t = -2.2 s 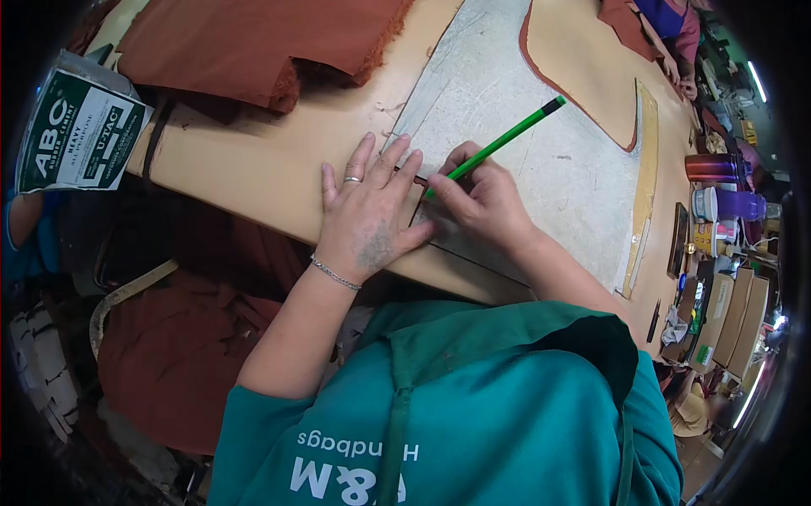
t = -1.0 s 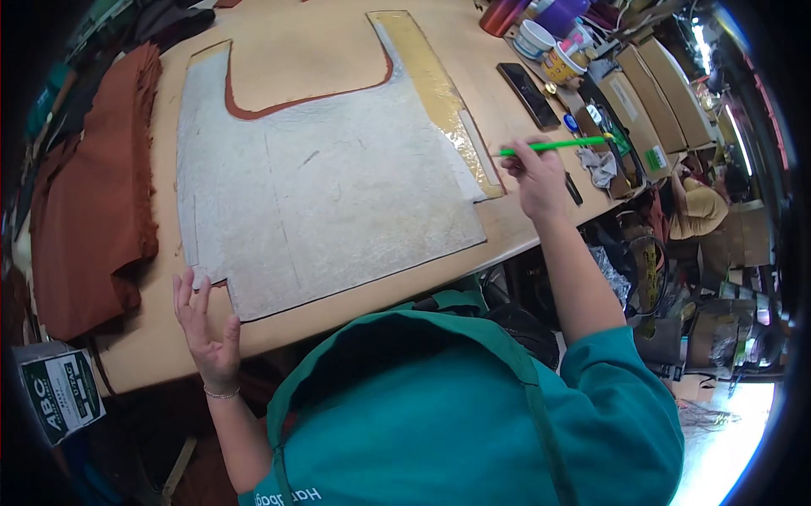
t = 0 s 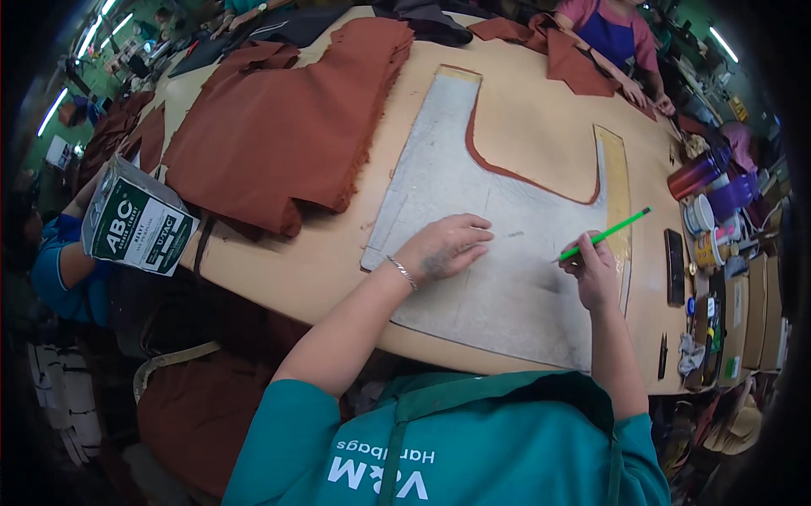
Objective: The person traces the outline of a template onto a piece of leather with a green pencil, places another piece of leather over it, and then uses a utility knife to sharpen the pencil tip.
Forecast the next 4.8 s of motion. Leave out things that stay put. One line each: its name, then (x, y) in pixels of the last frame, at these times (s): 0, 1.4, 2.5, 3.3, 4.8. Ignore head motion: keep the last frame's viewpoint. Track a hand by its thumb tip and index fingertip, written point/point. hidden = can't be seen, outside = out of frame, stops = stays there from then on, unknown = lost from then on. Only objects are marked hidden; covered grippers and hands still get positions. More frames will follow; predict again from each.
green pencil: (602, 235) (474, 45) (461, 42) (498, 80) (519, 115)
left hand: (480, 248)/(487, 236) (469, 94)/(468, 81) (473, 97)/(471, 85) unknown
right hand: (583, 235)/(577, 242) (453, 55)/(457, 57) (448, 55)/(452, 56) (478, 88)/(484, 86) (491, 112)/(487, 121)

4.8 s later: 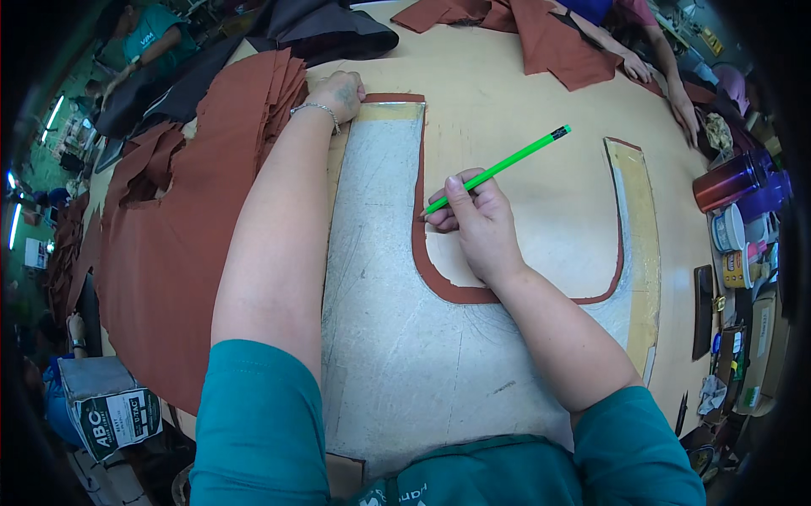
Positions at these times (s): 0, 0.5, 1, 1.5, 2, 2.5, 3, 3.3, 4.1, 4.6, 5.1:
green pencil: (497, 170) (503, 166) (489, 79) (459, 234) (502, 95) (455, 118) (546, 244) (494, 89) (572, 276) (564, 257) (645, 266)
left hand: (358, 97)/(355, 97) (384, 122)/(395, 110) (403, 151)/(404, 124) (404, 148)/(404, 123) unknown
right hand: (448, 177)/(445, 189) (457, 174)/(452, 184) (446, 89)/(450, 94) (420, 234)/(419, 223) (457, 109)/(456, 114) (423, 138)/(429, 131) (489, 279)/(495, 270) (450, 96)/(452, 100) (500, 299)/(502, 293) (503, 285)/(501, 281) (601, 276)/(599, 278)

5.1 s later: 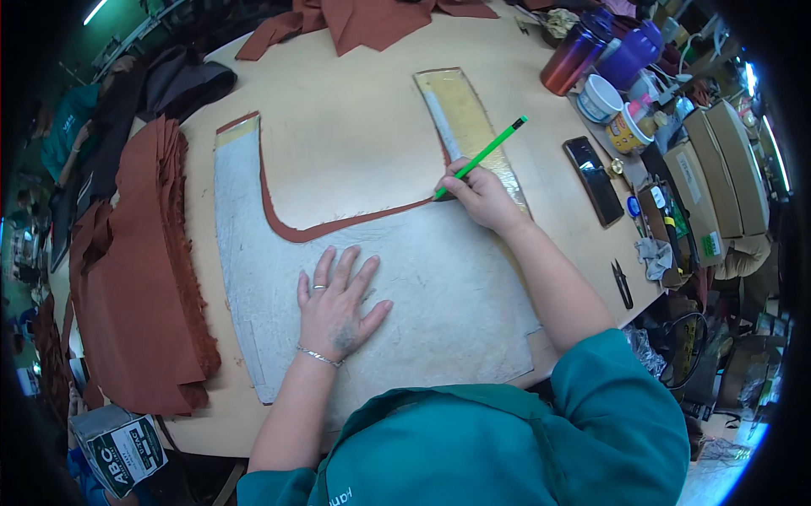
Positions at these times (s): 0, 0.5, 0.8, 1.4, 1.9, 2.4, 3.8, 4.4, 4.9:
green pencil: (480, 157) (464, 159) (485, 143) (471, 79) (393, 159) (470, 96) (455, 51) (608, 238) (588, 262)
left hand: (386, 306)/(372, 263) (481, 267)/(476, 231) (489, 267)/(483, 225) (492, 267)/(488, 226) (501, 253)/(493, 215) (496, 266)/(490, 222) (499, 270)/(493, 226) (335, 256)/(330, 232) (275, 394)/(256, 380)
right hand: (437, 182)/(439, 185) (433, 185)/(434, 185) (448, 179)/(452, 175) (435, 110)/(438, 108) (366, 206)/(372, 200) (450, 132)/(453, 127) (431, 85)/(433, 82) (609, 255)/(607, 248) (595, 280)/(595, 269)

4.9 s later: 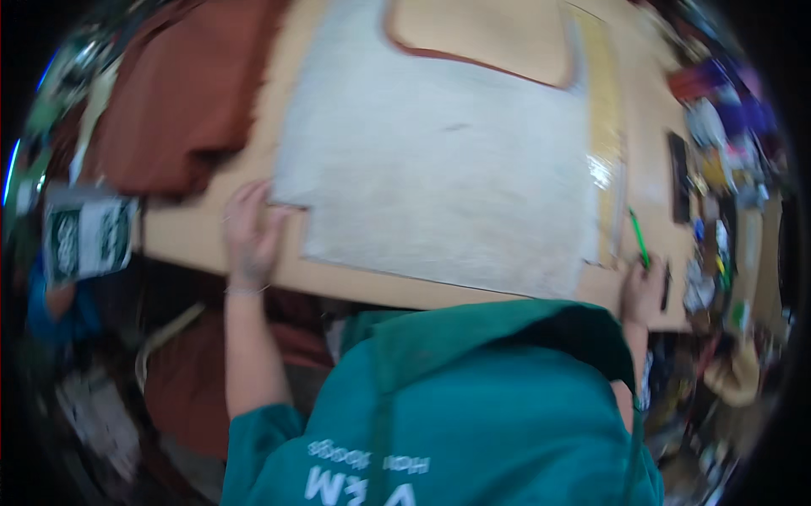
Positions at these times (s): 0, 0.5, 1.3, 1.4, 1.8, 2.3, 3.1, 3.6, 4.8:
green pencil: (640, 240) (624, 240) outside outside outside (615, 6) (629, 24) (633, 24) (640, 49)
left hand: (276, 212)/(263, 188) (408, 186)/(415, 170) (580, 48)/(575, 31) (580, 45)/(572, 23) (582, 47)/(574, 19) (581, 48)/(575, 21) (586, 68)/(573, 29) (587, 70)/(576, 29) (579, 69)/(580, 22)
right hand: (639, 262)/(643, 252) (633, 261)/(639, 248) outside outside outside (578, 1)/(584, 6) (597, 19)/(602, 23) (602, 23)/(608, 28) (606, 30)/(605, 38)

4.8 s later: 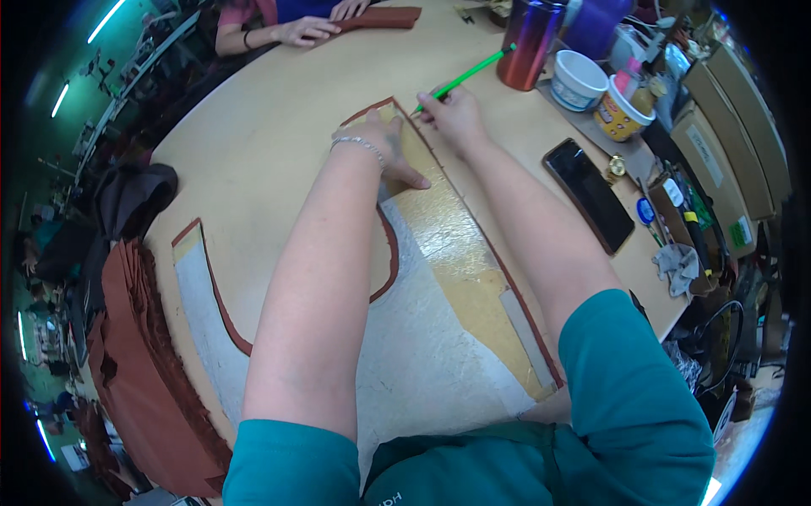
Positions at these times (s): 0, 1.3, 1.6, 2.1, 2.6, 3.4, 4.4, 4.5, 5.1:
green pencil: (464, 78) (576, 241) (544, 231) (466, 128) (459, 109) (570, 351) (596, 360) (592, 352) (562, 268)
left hand: (420, 191)/(388, 118) (456, 226)/(443, 183) (480, 275)/(442, 216) (484, 301)/(443, 215) (484, 306)/(445, 215) (477, 299)/(438, 212) unknown
right hand: (416, 98)/(424, 104) (516, 254)/(521, 253) (499, 259)/(510, 253) (448, 180)/(459, 171) (439, 160)/(451, 153) (530, 352)/(540, 340) (550, 375)/(555, 364) (547, 366)/(553, 355) (529, 312)/(536, 302)

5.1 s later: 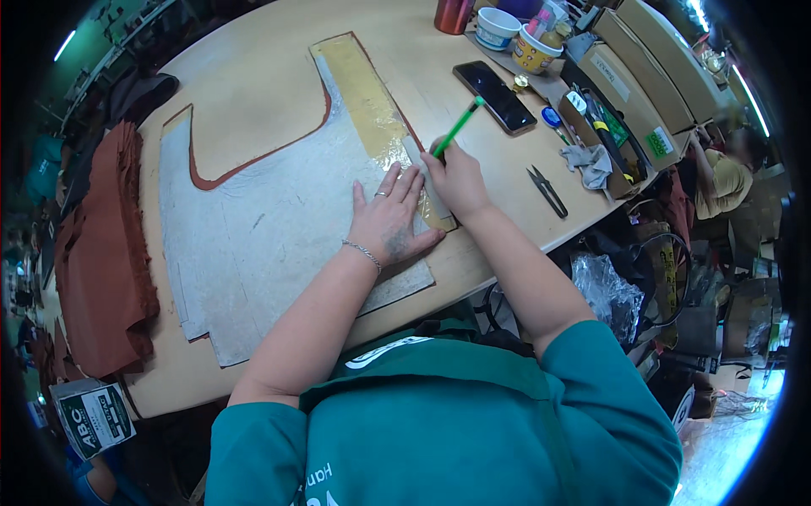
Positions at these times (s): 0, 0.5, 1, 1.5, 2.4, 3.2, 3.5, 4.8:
green pencil: (455, 130) (475, 163) (430, 152) (423, 176) (462, 150) (550, 153) hidden hidden
gray U-shaped template with yellow tape: (289, 228) (289, 228) (288, 238) (278, 249) (277, 253) (284, 246) (288, 220) (277, 244)
rust-brown U-shaped leather piece: (233, 172) (233, 172) (233, 172) (420, 196) (431, 187) (457, 211) (602, 247) (309, 41)
left hand: (436, 234)/(415, 176) (347, 217)/(334, 193) (176, 292)/(176, 293) (168, 318)/(164, 304) (174, 321)/(167, 305) (181, 315)/(166, 297) (184, 290)/(165, 276) (130, 117)/(129, 106)
right hand: (429, 165)/(436, 161) (468, 207)/(463, 200) (449, 188)/(441, 184) (433, 220)/(448, 200) (472, 183)/(483, 181) (542, 177)/(546, 176) (710, 149)/(697, 140) unknown

